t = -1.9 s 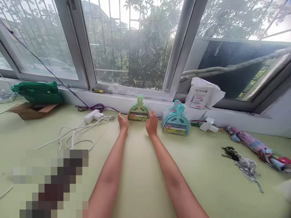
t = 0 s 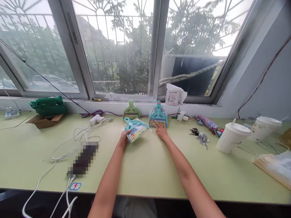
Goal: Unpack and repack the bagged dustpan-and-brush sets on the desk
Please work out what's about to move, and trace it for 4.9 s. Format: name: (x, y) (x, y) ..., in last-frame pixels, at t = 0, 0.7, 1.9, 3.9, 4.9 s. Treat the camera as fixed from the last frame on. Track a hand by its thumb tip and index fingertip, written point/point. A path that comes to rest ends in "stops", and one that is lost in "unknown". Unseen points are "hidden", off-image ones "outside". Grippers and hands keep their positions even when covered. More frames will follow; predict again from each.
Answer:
teal dustpan: (135, 128) (137, 128) (143, 133) hidden (145, 136)
teal brush with blue bristles: (136, 128) (137, 128) (142, 134) hidden (167, 131)
colorful paper label: (137, 133) (139, 133) (142, 138) (171, 132) (186, 134)
clear plastic bag: (136, 129) (136, 129) (140, 134) (114, 129) (114, 129)
left hand: (133, 130)/(132, 129) (133, 128)/(132, 127) (138, 133)/(137, 131) unknown
right hand: (159, 130)/(155, 125) (158, 122)/(153, 118) (147, 139)/(146, 142) (172, 129)/(171, 134) (168, 127)/(165, 130)

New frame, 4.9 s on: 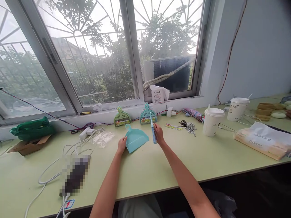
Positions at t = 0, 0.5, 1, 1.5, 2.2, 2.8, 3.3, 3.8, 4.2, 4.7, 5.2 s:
teal dustpan: (135, 139) (134, 142) (145, 149) (149, 149) (151, 147) (150, 147) (140, 137) (132, 135) (133, 136) (136, 135) (139, 135)
teal brush with blue bristles: (153, 129) (161, 142) (153, 145) (153, 145) (151, 150) (150, 150) (141, 138) (133, 135) (134, 136) (136, 136) (140, 136)
colorful paper label: (174, 127) (174, 127) (174, 127) (174, 127) (174, 127) (174, 127) (175, 128) (160, 134) (144, 132) (140, 137) (143, 136)
left hand: (129, 136)/(129, 140) (125, 141)/(125, 141) (138, 142)/(138, 142) (142, 145)/(142, 144) (138, 143)/(140, 143) (137, 141)/(138, 137) (137, 138)/(136, 136) (131, 137)/(128, 135) (133, 136)/(130, 135) (135, 139)/(132, 135) (128, 136)/(129, 136)
right hand: (154, 125)/(152, 128) (156, 138)/(159, 137) (149, 142)/(150, 141) (148, 140)/(151, 139) (143, 144)/(145, 145) (143, 143)/(145, 142) (164, 126)/(167, 124) (157, 136)/(158, 133) (143, 131)/(144, 129) (138, 139)/(141, 132) (142, 138)/(145, 134)

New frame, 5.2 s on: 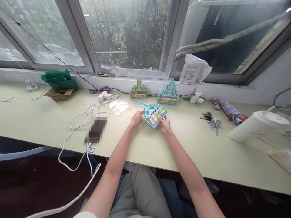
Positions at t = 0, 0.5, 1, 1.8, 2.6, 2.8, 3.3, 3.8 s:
clear plastic bag: (119, 107) (133, 115) (130, 111) (136, 107) (140, 98) (142, 98) (144, 103) (145, 104)
left hand: (142, 111)/(143, 111) (137, 114)/(136, 115) (135, 116)/(137, 117) (140, 113)/(142, 114) (140, 109)/(141, 107) (147, 113)/(146, 107) (149, 114)/(154, 115) (153, 115)/(155, 112)

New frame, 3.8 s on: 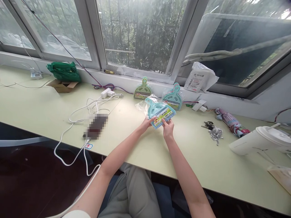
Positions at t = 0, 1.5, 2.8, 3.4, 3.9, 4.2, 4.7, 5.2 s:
teal dustpan: (160, 113) (164, 113) (153, 113) (156, 118) (152, 109) (145, 100) (142, 91) (142, 92)
teal brush with blue bristles: (161, 113) (165, 114) (153, 114) (156, 120) (152, 110) (145, 101) (142, 92) (142, 93)
colorful paper label: (163, 117) (169, 117) (155, 117) (156, 124) (150, 114) (145, 105) (142, 96) (142, 97)
clear plastic bag: (149, 105) (158, 108) (153, 116) (156, 118) (152, 108) (145, 99) (142, 91) (142, 92)
left hand: (157, 118)/(158, 115) (161, 120)/(168, 124) (147, 117)/(149, 115) (152, 120)/(152, 117) (143, 113)/(143, 113) (137, 104)/(137, 103) (137, 95)/(132, 91) (136, 95)/(127, 91)
right hand: (163, 118)/(165, 115) (168, 118)/(170, 116) (167, 120)/(168, 115) (164, 122)/(167, 116) (158, 115)/(162, 114) (152, 104)/(154, 103) (148, 97)/(152, 90) (152, 95)/(157, 91)

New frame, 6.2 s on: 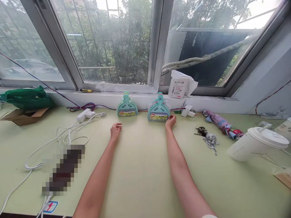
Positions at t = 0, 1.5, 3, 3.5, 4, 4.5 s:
teal dustpan: (159, 111) hidden (137, 129) (148, 130) (146, 132) (146, 133)
teal brush with blue bristles: (159, 113) hidden (137, 129) (149, 131) (147, 132) (146, 133)
colorful paper label: (158, 117) hidden (137, 136) (150, 140) stops
clear plastic bag: (159, 110) hidden (133, 135) (146, 139) (124, 136) (105, 133)
right hand: (171, 117)/(170, 115) (158, 117)/(156, 111) (142, 141)/(142, 142) (149, 143)/(154, 136) (150, 142)/(152, 137) (150, 141)/(151, 137)

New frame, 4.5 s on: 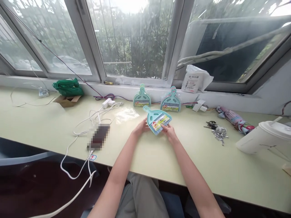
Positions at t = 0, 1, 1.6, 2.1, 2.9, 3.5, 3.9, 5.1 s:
teal dustpan: (157, 120) (154, 124) (159, 132) (157, 125) (152, 127) (154, 127) (155, 128) (166, 132)
teal brush with blue bristles: (158, 121) (154, 124) (159, 132) (175, 131) (180, 133) (182, 135) (183, 138) (166, 133)
colorful paper label: (161, 123) (215, 133) stops
left hand: (148, 118)/(151, 119) (148, 118)/(150, 121) (156, 122)/(159, 124) (149, 118)/(151, 119) (141, 120)/(143, 120) (144, 121)/(145, 122) (145, 122)/(146, 122) (152, 128)/(156, 128)
right hand: (161, 125)/(163, 122) (177, 121)/(174, 123) (163, 125)/(163, 126) (178, 120)/(176, 125) (175, 128)/(177, 128) (178, 129)/(177, 127) (180, 130)/(179, 128) (161, 129)/(159, 127)

